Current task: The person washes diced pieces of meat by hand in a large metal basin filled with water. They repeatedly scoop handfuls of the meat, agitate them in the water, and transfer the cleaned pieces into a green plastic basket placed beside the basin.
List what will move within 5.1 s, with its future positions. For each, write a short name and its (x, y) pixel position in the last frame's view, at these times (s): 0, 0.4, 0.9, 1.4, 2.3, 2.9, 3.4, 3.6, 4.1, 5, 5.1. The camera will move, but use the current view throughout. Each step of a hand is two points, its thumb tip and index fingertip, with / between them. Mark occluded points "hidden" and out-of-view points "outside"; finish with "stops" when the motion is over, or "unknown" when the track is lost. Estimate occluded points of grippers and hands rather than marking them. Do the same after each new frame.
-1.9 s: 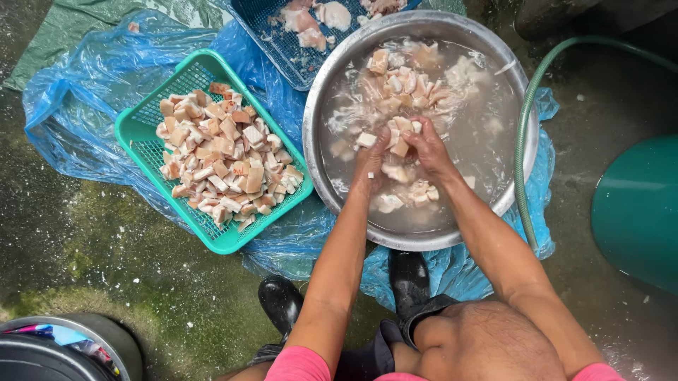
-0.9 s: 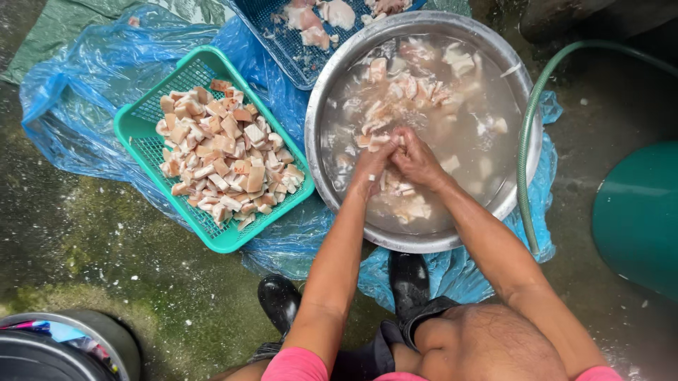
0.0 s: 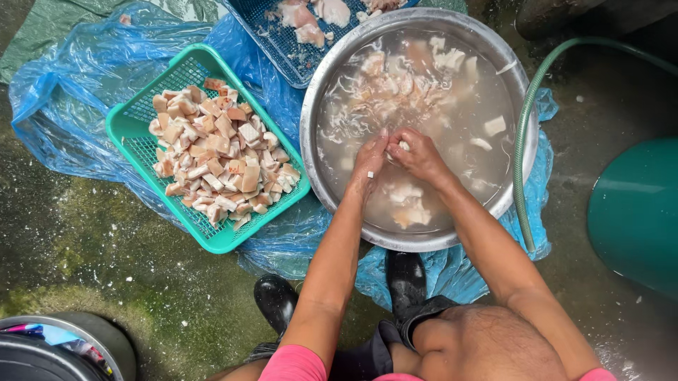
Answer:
handful of diced meat: (396, 147) (402, 147) (447, 134) hidden hidden (404, 77) (409, 77) (426, 86) (382, 140) (378, 132) (381, 133)
left hand: (382, 130)/(394, 136) (394, 137)/(394, 139) (378, 140)/(364, 122) (384, 127)/(379, 129) (363, 125)/(346, 111) (346, 113)/(352, 109) (359, 128)/(353, 126) (359, 126)/(352, 113) (381, 137)/(377, 126) (381, 126)/(377, 128) (381, 124)/(374, 125)
right hand: (388, 147)/(391, 144) (393, 150)/(399, 143) (440, 139)/(443, 120) (436, 125)/(432, 122) (478, 66)/(466, 40) (431, 63)/(425, 45) (403, 83)/(413, 68) (431, 97)/(423, 80) (383, 153)/(385, 127) (387, 138)/(389, 115) (390, 138)/(393, 116)

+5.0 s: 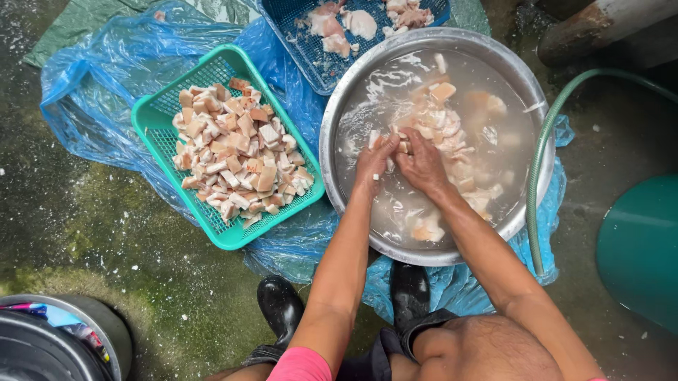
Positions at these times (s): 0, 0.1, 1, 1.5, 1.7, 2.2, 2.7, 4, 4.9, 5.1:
handful of diced meat: (392, 144) (395, 145) (392, 133) (386, 150) (390, 150) (391, 154) (394, 145) (394, 145) (434, 158) (463, 180)
left hand: (396, 138)/(390, 140) (395, 136)/(387, 136) (393, 138)/(384, 127) (383, 139)/(389, 140) (385, 135)/(389, 133) (387, 131)/(393, 144) (393, 133)/(385, 127) (386, 134)/(385, 134) (398, 151)/(400, 147) (398, 172)/(383, 170)
right hand: (401, 151)/(404, 128) (403, 151)/(408, 129) (403, 129)/(406, 117) (393, 160)/(385, 144) (389, 165)/(385, 148) (385, 162)/(389, 146) (394, 147)/(397, 135) (394, 160)/(400, 130) (436, 161)/(434, 141) (463, 189)/(466, 162)

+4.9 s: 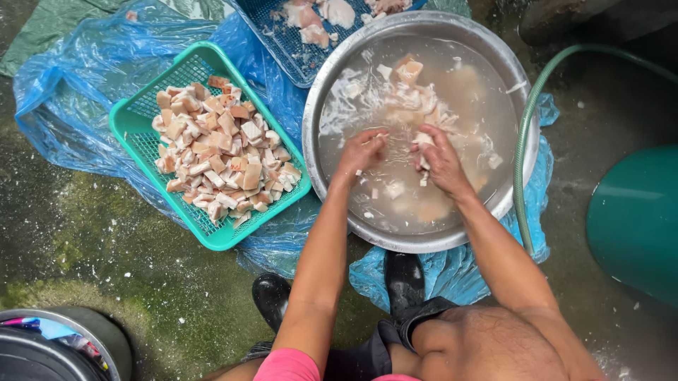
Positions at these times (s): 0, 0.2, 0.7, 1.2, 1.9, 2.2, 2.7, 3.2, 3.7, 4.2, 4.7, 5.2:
handful of diced meat: (422, 146) (451, 167) (403, 195) (395, 140) (270, 124) (142, 125) (145, 133) hidden hidden hidden hidden hidden
handful of diced meat: hidden hidden hidden hidden hidden hidden hidden hidden hidden (403, 141) (397, 155) (400, 153)
left hand: (385, 141)/(387, 136) (386, 162)/(372, 161) (394, 158)/(386, 167) (394, 145)/(391, 135) (264, 129)/(256, 112) (133, 130)/(128, 115) (141, 142)/(132, 130) (305, 133)/(314, 107) (402, 140)/(393, 133) (397, 118)/(390, 123) (408, 161)/(408, 135) (406, 133)/(395, 129)
right hand: (424, 148)/(421, 129) (452, 175)/(454, 148) (410, 176)/(415, 168) (406, 148)/(400, 135) (275, 127)/(271, 119) (144, 131)/(136, 113) (142, 137)/(142, 117) (374, 152)/(393, 135) (396, 143)/(398, 144) (399, 130)/(406, 125) (411, 136)/(408, 136) (410, 139)/(409, 134)

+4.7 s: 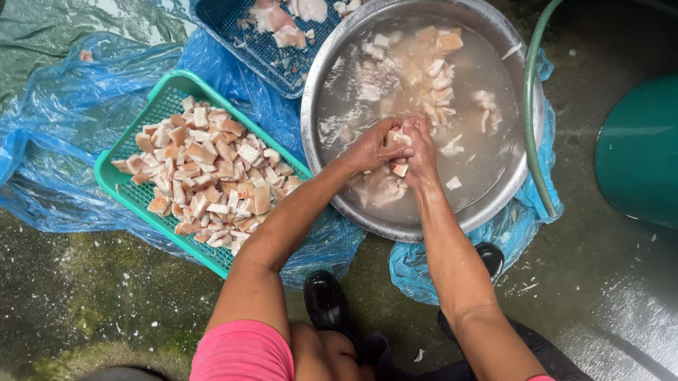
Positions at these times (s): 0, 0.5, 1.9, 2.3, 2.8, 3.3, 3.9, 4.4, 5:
handful of diced meat: (399, 148) (401, 144) (390, 126) (391, 134) (393, 135) (395, 135) (387, 138) (392, 137) (397, 160)
left hand: (412, 152)/(406, 125) (404, 124)/(391, 120) (396, 119)/(391, 120) (388, 109)/(386, 117) (388, 164)/(361, 143) (395, 154)/(390, 112) (397, 136)/(388, 121) (409, 147)/(402, 127) (409, 149)/(402, 151)
right hand: (409, 125)/(406, 126) (409, 128)/(407, 123) (391, 132)/(396, 120) (381, 139)/(382, 126) (421, 165)/(432, 160) (395, 152)/(409, 129) (382, 165)/(393, 138) (385, 154)/(396, 135) (383, 171)/(393, 153)

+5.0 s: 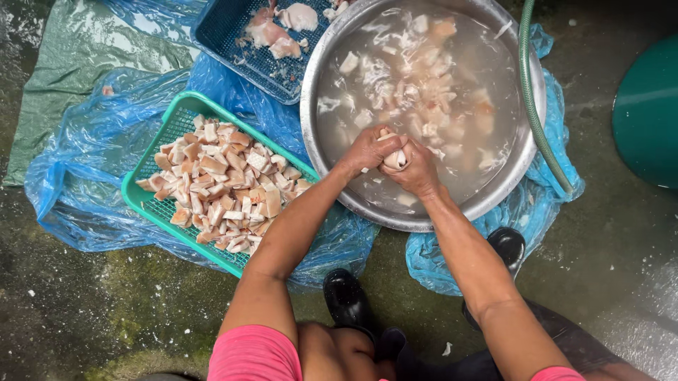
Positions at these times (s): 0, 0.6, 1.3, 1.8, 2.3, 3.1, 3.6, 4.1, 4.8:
handful of diced meat: (393, 151) (383, 140) (389, 137) (398, 144) (407, 150) (294, 117) (173, 191) (197, 188) hidden
left hand: (403, 139)/(398, 143) (401, 122)/(388, 119) (401, 146)/(393, 133) (385, 142)/(371, 118) (396, 129)/(388, 134) (303, 125)/(293, 109) (183, 196)/(175, 180) (237, 166)/(195, 142) (393, 100)/(347, 84)
right hand: (380, 164)/(388, 145) (382, 147)/(381, 133) (395, 154)/(397, 143) (481, 145)/(481, 131) (423, 141)/(426, 144) (318, 117)/(310, 103) (185, 187)/(182, 165) (270, 150)/(259, 133) (418, 92)/(452, 63)

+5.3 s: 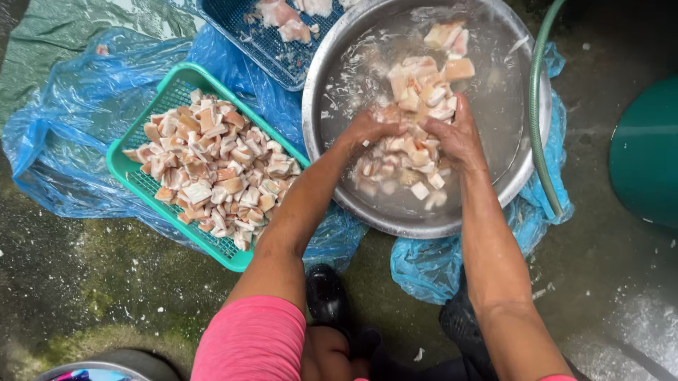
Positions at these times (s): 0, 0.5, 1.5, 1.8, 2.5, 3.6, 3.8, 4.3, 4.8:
handful of diced meat: (418, 116) (423, 120) (402, 123) (416, 121) (389, 154) (399, 137) (402, 134) (446, 150) (441, 152)
left hand: (405, 129)/(395, 112) (391, 135)/(391, 120) (404, 139)/(396, 113) (402, 116)/(392, 109) (400, 116)/(399, 115) (392, 123)/(386, 113) (393, 128)/(389, 108) (386, 136)/(386, 116) (398, 156)/(391, 135)
right hand: (424, 123)/(439, 96) (423, 139)/(437, 111) (409, 138)/(417, 118) (437, 134)/(457, 116) (402, 145)/(410, 121) (393, 159)/(397, 145) (392, 158)/(398, 144) (439, 159)/(445, 138) (431, 158)/(438, 143)

